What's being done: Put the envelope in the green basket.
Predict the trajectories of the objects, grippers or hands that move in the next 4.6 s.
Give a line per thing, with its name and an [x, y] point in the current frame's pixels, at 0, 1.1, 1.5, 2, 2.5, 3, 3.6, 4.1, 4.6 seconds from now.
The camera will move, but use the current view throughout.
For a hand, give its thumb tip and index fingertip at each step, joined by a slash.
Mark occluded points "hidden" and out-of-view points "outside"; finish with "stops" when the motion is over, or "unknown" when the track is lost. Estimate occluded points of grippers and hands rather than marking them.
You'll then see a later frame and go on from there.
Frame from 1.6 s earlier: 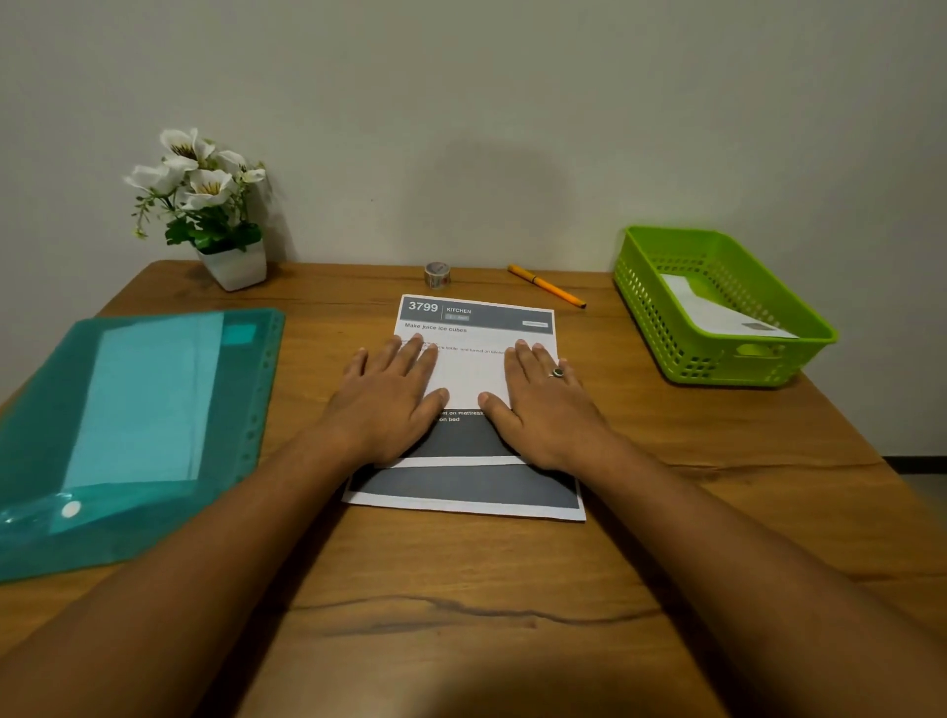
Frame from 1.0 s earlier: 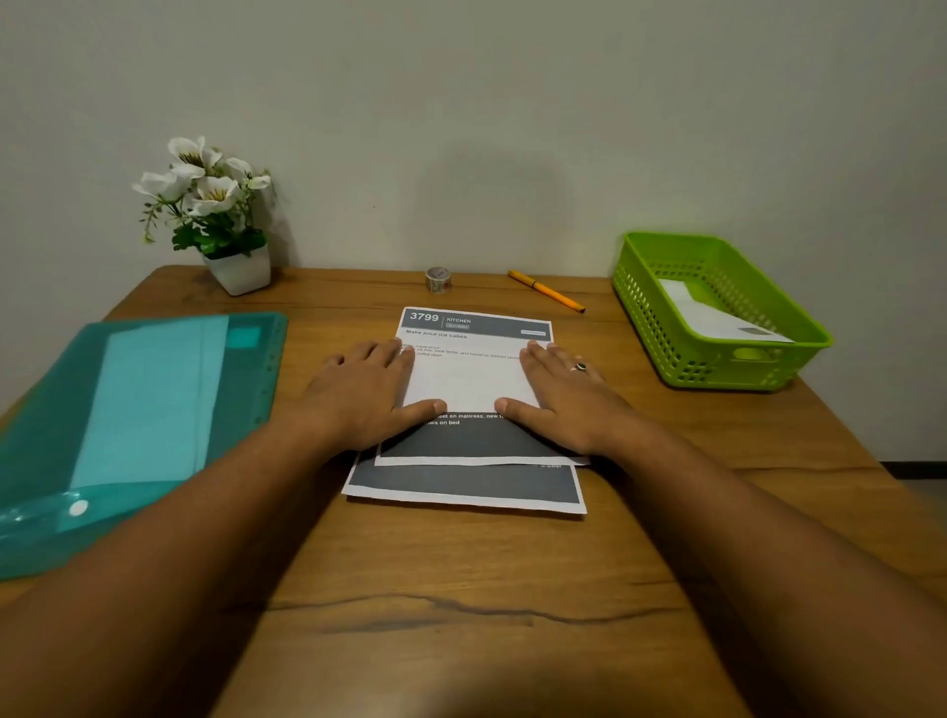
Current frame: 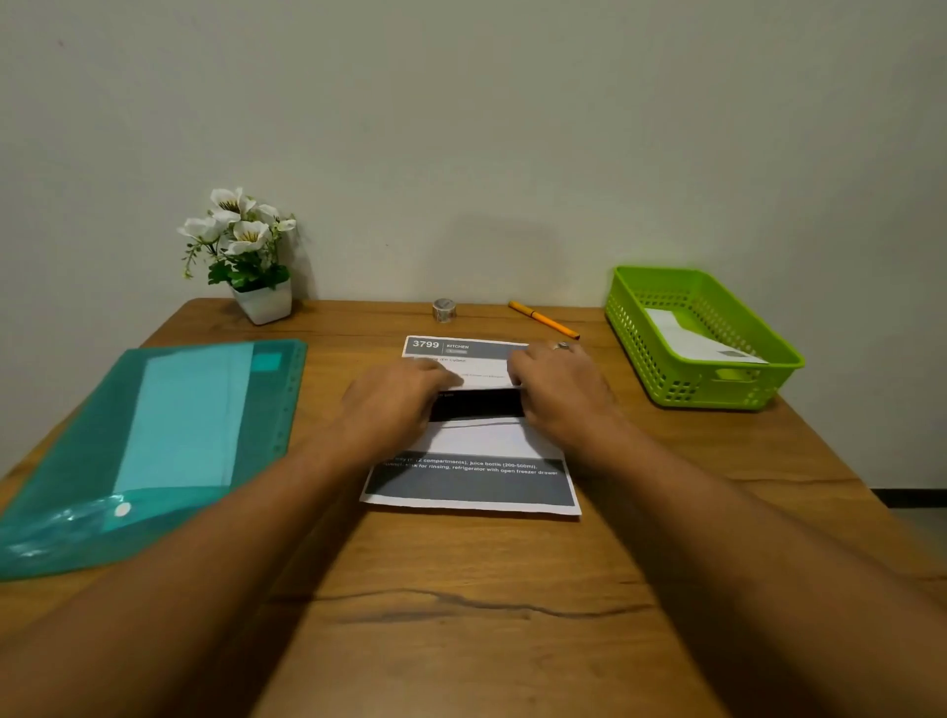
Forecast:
printed paper sheet with blank back: [476, 394] [461, 413] [470, 408] [470, 407] [469, 406] [472, 411] [487, 297] [453, 320] [427, 295]
left hand: [442, 391]/[463, 366] [432, 405]/[412, 364] [440, 399]/[408, 364] [435, 403]/[424, 364] [432, 403]/[420, 368] [440, 421]/[412, 393] [442, 285]/[448, 278] [459, 245]/[463, 249] [385, 207]/[391, 211]
right hand: [531, 393]/[521, 385] [457, 409]/[485, 370] [500, 405]/[521, 368] [501, 403]/[525, 368] [499, 416]/[520, 373] [519, 421]/[541, 380] [505, 314]/[548, 249] [470, 270]/[460, 281] [526, 321]/[515, 332]

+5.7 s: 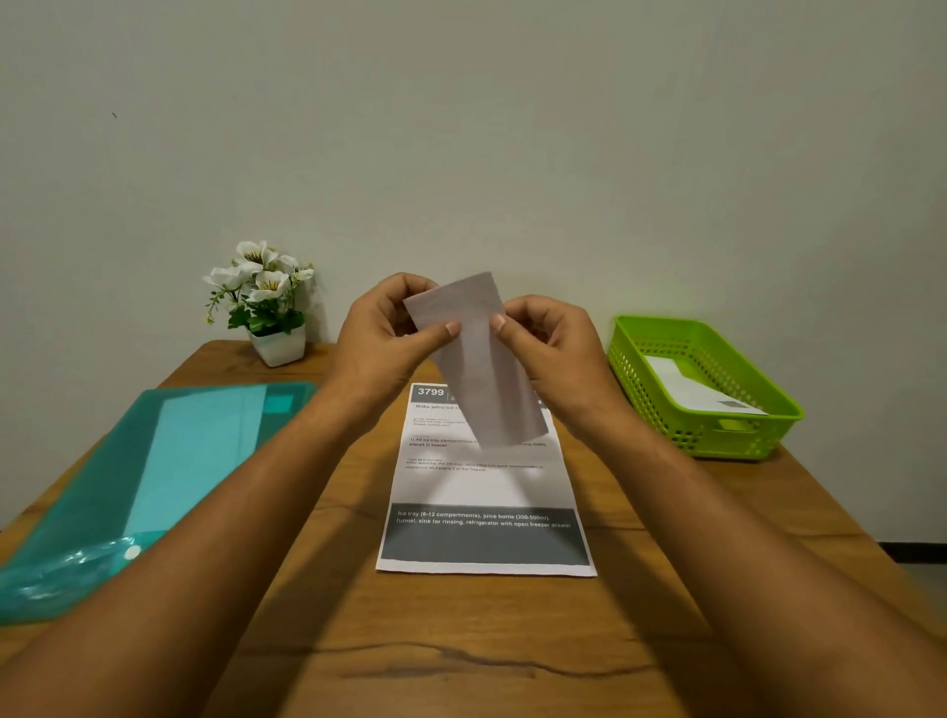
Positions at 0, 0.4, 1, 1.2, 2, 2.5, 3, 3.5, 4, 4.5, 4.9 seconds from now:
printed paper sheet with blank back: [478, 360] [479, 391] [442, 360] [455, 378] [472, 436] [465, 434] [481, 436] [444, 436] [468, 435] [475, 436] [486, 434]
left hand: [455, 324]/[446, 300] [468, 312]/[472, 314] [393, 279]/[393, 283] [380, 321]/[383, 322] [439, 438]/[442, 409] [424, 439]/[404, 409] [467, 439]/[461, 404] [426, 438]/[416, 400] [428, 439]/[404, 402] [411, 452]/[399, 425] [210, 470]/[209, 463]
right hand: [499, 317]/[487, 324] [476, 322]/[464, 332] [536, 378]/[531, 394] [556, 372]/[550, 389] [450, 442]/[453, 427] [513, 441]/[526, 415] [520, 441]/[532, 415] [437, 440]/[451, 412] [513, 443]/[531, 416] [516, 447]/[533, 422] [344, 488]/[349, 452]

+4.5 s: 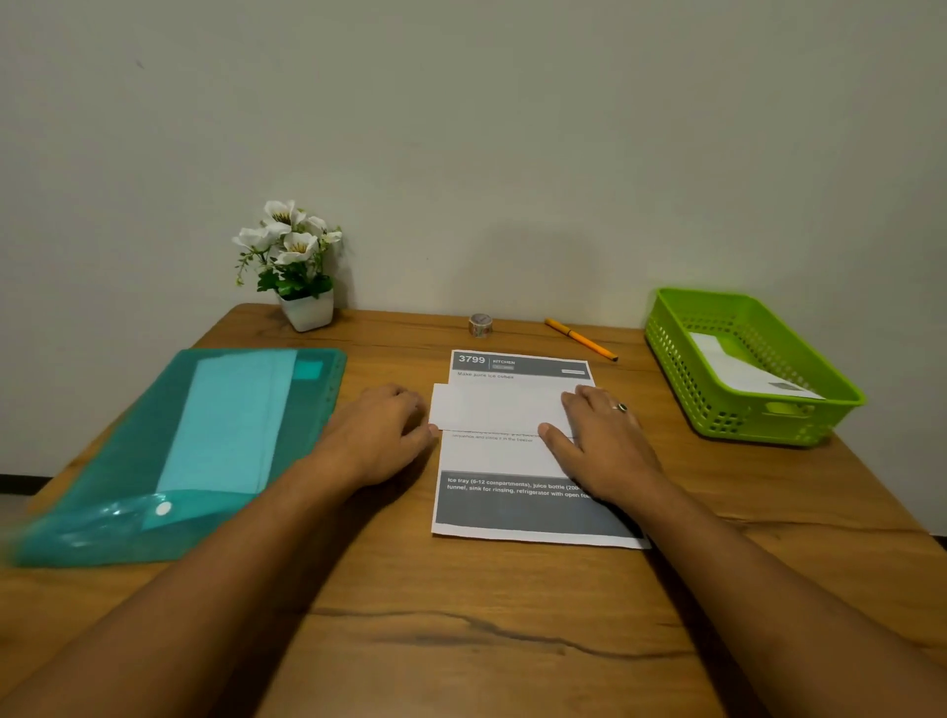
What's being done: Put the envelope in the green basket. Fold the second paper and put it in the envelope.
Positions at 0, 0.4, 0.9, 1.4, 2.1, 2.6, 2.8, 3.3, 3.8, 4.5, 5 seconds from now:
long white envelope: [229, 423] [229, 423] [229, 423] [229, 423] [229, 423] [229, 423] [229, 423] [227, 417] [211, 431] [217, 484] [197, 459]
teal plastic snap folder: [204, 450] [204, 450] [199, 466] [200, 480] [203, 478] [203, 471] [207, 474] [208, 467] [209, 467] [207, 459] [210, 477]
left hand: [438, 423]/[427, 395] [240, 433]/[239, 426] [136, 518]/[114, 537] [124, 528]/[144, 495] [101, 521]/[154, 482] [121, 525]/[152, 488] [96, 530]/[147, 476] [122, 485]/[137, 469] [125, 490]/[142, 482] [140, 571]/[157, 491] [176, 579]/[172, 480]
right hand: [546, 422]/[564, 397] [372, 456]/[377, 421] [194, 487]/[215, 500] [185, 534]/[178, 489] [189, 538]/[170, 498] [179, 521]/[156, 497] [194, 488]/[179, 474] [171, 527]/[144, 493] [161, 496]/[163, 501] [180, 505]/[186, 499] [146, 460]/[149, 450]

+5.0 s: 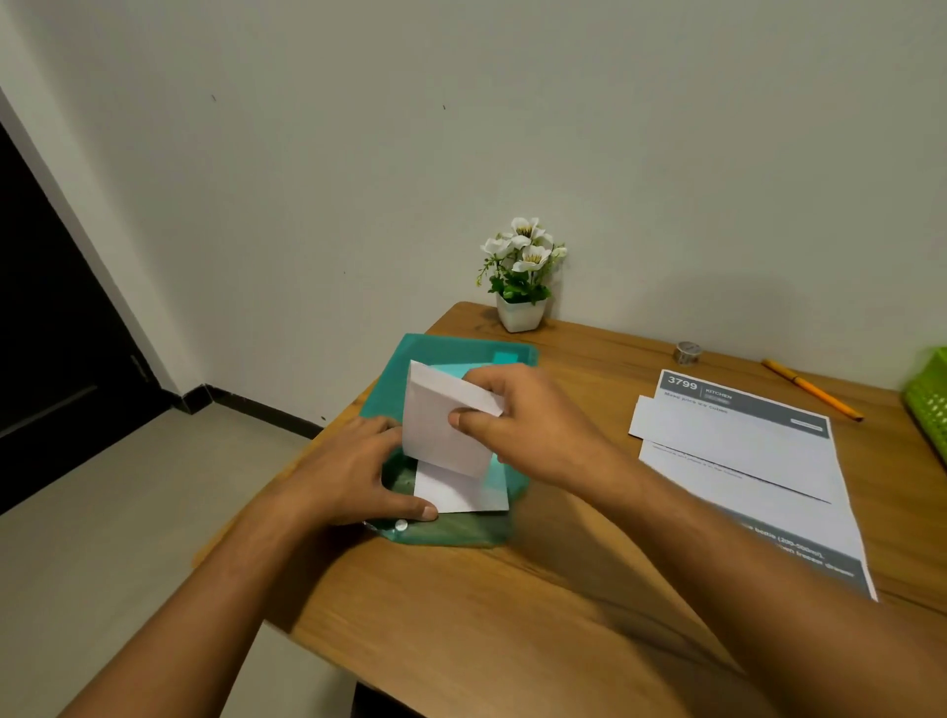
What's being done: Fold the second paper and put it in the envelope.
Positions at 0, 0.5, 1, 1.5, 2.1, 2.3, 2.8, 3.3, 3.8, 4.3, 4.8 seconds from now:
printed paper sheet with blank back: [734, 446] [734, 446] [734, 446] [734, 446] [734, 446] [734, 446] [734, 446] [741, 439] [747, 459] [802, 468] [815, 470]
long white envelope: [451, 419] [534, 322] [686, 323] [676, 382] [642, 379] [641, 386] [643, 384] [627, 376] stops
teal plastic snap folder: [447, 437] [448, 427] [445, 413] stops
left hand: [436, 507]/[427, 431] [443, 469]/[420, 451] [595, 338]/[599, 323] [657, 396]/[654, 363] [652, 415]/[611, 350] [677, 417]/[660, 369] [691, 444]/[683, 432] [667, 429]/[669, 419] [664, 428]/[663, 407] [667, 414]/[657, 417] [660, 421]/[666, 415]
right hand: [450, 408]/[448, 401] [593, 265]/[585, 276] [721, 334]/[694, 316] [747, 423]/[769, 379] [700, 438]/[720, 405] [706, 434]/[718, 410] [717, 438]/[718, 408] [702, 467]/[720, 404] [719, 454]/[728, 426] [782, 452]/[776, 405] [797, 404]/[776, 430]

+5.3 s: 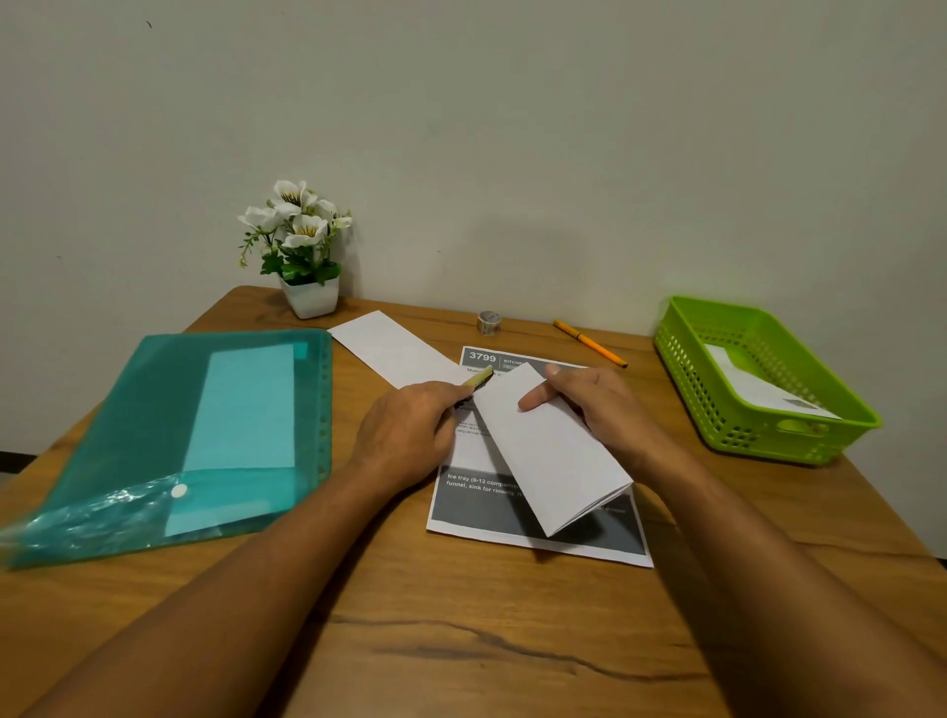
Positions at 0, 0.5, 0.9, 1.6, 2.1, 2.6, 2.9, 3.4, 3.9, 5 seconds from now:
printed paper sheet with blank back: [550, 446] [529, 446] [516, 429] [510, 435] [493, 419] [491, 408] [490, 401] hidden hidden hidden
long white envelope: [407, 360] [406, 360] [409, 362] [417, 364] [412, 359] [421, 358] [421, 359] [423, 358] [441, 332] [537, 342]
left hand: [457, 405]/[471, 377] [464, 401]/[472, 385] [464, 404]/[474, 398] [463, 417]/[479, 399] [462, 413]/[475, 393] [464, 417]/[479, 397] [465, 417]/[479, 396] [462, 417]/[481, 391] [452, 373]/[448, 327] [492, 257]/[490, 221]
right hand: [548, 361]/[521, 406] [526, 367]/[501, 411] [505, 369]/[490, 400] [510, 411]/[509, 383] [537, 451]/[525, 414] [506, 425]/[510, 382] [493, 415]/[500, 381] [480, 402]/[480, 401] [511, 328]/[503, 335] [562, 274]/[561, 249]

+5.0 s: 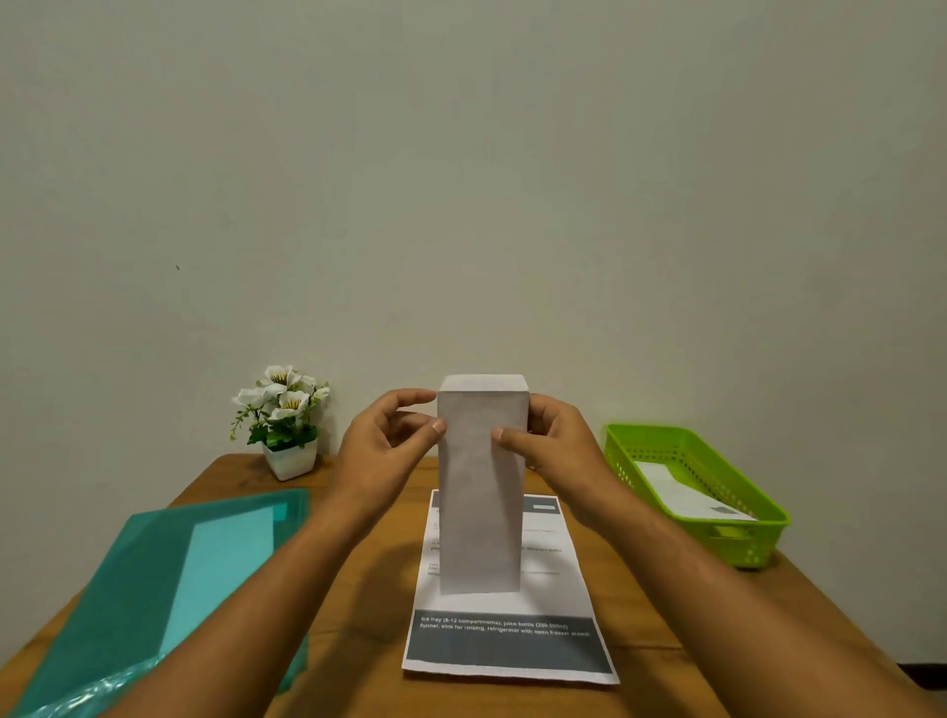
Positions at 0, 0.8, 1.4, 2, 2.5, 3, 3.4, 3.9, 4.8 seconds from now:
long white envelope: [482, 486] [480, 486] [489, 557] [485, 583] [480, 584] [473, 579] [481, 578] [476, 579] [474, 575]
left hand: [440, 423]/[436, 397] [456, 386]/[464, 388] [391, 511]/[385, 527] [394, 544]/[404, 526] [393, 544]/[388, 535] [394, 544]/[401, 523] [393, 552]/[397, 545] [392, 560]/[405, 526] [383, 582]/[389, 556]
right hand: [496, 428]/[493, 409] [500, 415]/[505, 398] [497, 532]/[488, 505] [497, 559]/[473, 548] [399, 544]/[406, 537] [405, 525]/[414, 522] [404, 523]/[411, 523] [405, 525]/[410, 525] [395, 525]/[412, 523]

